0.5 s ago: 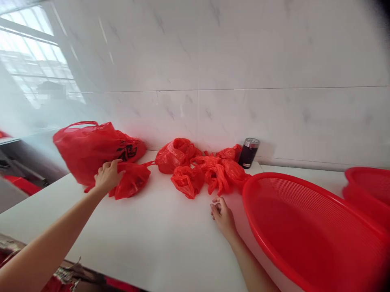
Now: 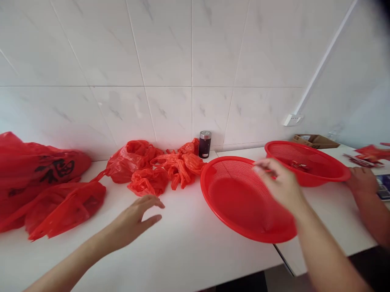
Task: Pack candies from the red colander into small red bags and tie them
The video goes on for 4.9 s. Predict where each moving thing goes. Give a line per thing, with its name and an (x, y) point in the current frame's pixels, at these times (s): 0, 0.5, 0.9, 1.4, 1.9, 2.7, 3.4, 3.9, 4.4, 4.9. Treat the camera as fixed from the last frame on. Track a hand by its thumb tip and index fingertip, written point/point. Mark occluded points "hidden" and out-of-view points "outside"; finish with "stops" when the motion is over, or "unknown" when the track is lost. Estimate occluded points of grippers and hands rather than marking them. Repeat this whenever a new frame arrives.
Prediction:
red plastic colander: (307, 163) (309, 166) (317, 153) (294, 172) (262, 198) (259, 182) stops
small red plastic bag: hidden hidden hidden (192, 165) (181, 155) (194, 240) (201, 218) (185, 221) (185, 233) (192, 229)
handful of wrapped candies: (295, 165) (295, 165) (303, 152) (280, 167) (250, 188) (252, 175) stops
handful of wrapped candies: (304, 168) (304, 168) (320, 163) (299, 178) (271, 198) (266, 184) stops
left hand: (160, 215)/(163, 209) (201, 240)/(203, 229) (231, 204)/(230, 193) unknown
right hand: (260, 172)/(256, 168) (302, 176)/(310, 180) (323, 171)/(327, 171) unknown

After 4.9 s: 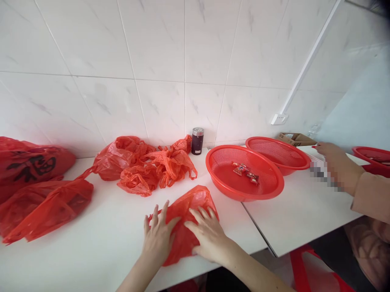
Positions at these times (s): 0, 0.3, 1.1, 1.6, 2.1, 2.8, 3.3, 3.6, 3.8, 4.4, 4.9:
small red plastic bag: (185, 222) (189, 223) (195, 233) (199, 240) (200, 240) (200, 238) (198, 239) (203, 245) (200, 245) (189, 234) (172, 223)
handful of wrapped candies: (241, 170) (241, 170) (234, 169) (232, 169) (195, 227) (195, 227) (195, 227) (195, 227) (195, 227) (195, 227) hidden
handful of wrapped candies: (253, 178) (253, 178) (253, 178) (253, 178) (246, 177) (241, 176) (237, 174) (204, 225) (194, 249) hidden hidden
left hand: (165, 227)/(176, 217) (148, 228)/(163, 217) unknown
right hand: (195, 252)/(188, 227) (225, 235)/(218, 228) unknown

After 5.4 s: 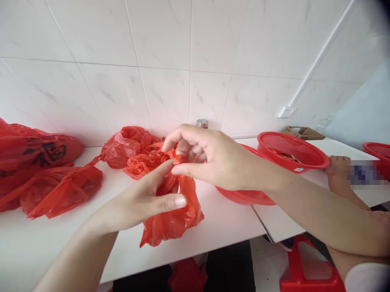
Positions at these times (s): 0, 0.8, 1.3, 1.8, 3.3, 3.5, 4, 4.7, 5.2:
small red plastic bag: (174, 211) (181, 206) (175, 214) (166, 211) (170, 212) (168, 212) (192, 222) (178, 227) (175, 235)
left hand: (180, 191)/(182, 180) (165, 192)/(173, 196) (146, 197)/(153, 191) (149, 194)/(155, 189) (162, 180)/(162, 182) (160, 177)/(160, 182) (176, 211)/(174, 230) (181, 225)/(181, 227) (160, 211)/(169, 225)
right hand: (181, 168)/(167, 156) (183, 178)/(173, 172) (185, 194)/(198, 197) (173, 216)/(181, 203) (195, 237)/(200, 244) (199, 244)/(207, 251) (204, 231)/(211, 229) (193, 219)/(198, 193) (194, 209)/(194, 214)

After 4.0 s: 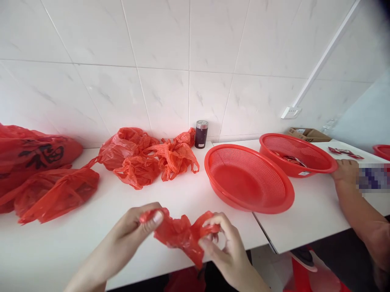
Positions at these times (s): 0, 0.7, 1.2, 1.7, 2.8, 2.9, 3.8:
small red plastic bag: (184, 234) (170, 239) (168, 246) (173, 242) (175, 243) (171, 247) (68, 205)
left hand: (165, 224)/(163, 245) (174, 236)/(175, 237) (153, 219)/(163, 234) (169, 223)/(172, 225) (172, 222)/(171, 233) (168, 224)/(172, 231) (59, 218)/(15, 222)
right hand: (198, 244)/(206, 242) (186, 231)/(194, 200) (190, 218)/(189, 222) (183, 220)/(184, 218) (186, 215)/(185, 216) (186, 216)/(186, 216) (189, 214)/(193, 220)

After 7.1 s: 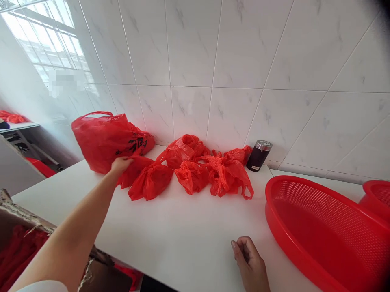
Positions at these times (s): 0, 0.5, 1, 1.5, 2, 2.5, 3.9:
small filled red plastic bag: hidden (129, 184) (127, 174) (126, 165) stops
small red plastic bag: (152, 180) (152, 180) (152, 176) (152, 172) (144, 172) stops
right hand: (233, 243)/(238, 254) (233, 244)/(238, 254) (233, 244)/(238, 255) (233, 242)/(238, 253) (240, 242)/(234, 253) (239, 241)/(235, 245) (233, 243)/(232, 250)

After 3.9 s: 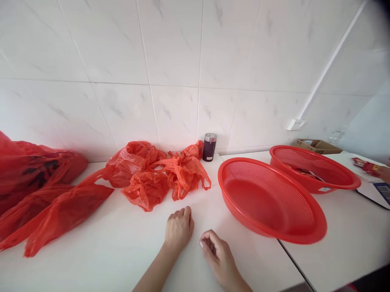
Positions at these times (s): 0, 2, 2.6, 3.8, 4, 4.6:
small red plastic bag: (188, 174) (188, 174) (185, 174) (208, 210) (204, 225) (214, 244)
left hand: (188, 216)/(190, 217) (189, 207)/(190, 210) (188, 207)/(194, 204) (179, 194)/(179, 180) (174, 192)/(173, 178) (192, 203)/(190, 203)
right hand: (202, 243)/(203, 250) (200, 255)/(200, 259) (197, 180)/(194, 176) (229, 252)/(205, 219) (252, 250)/(221, 223) (217, 245)/(211, 238)

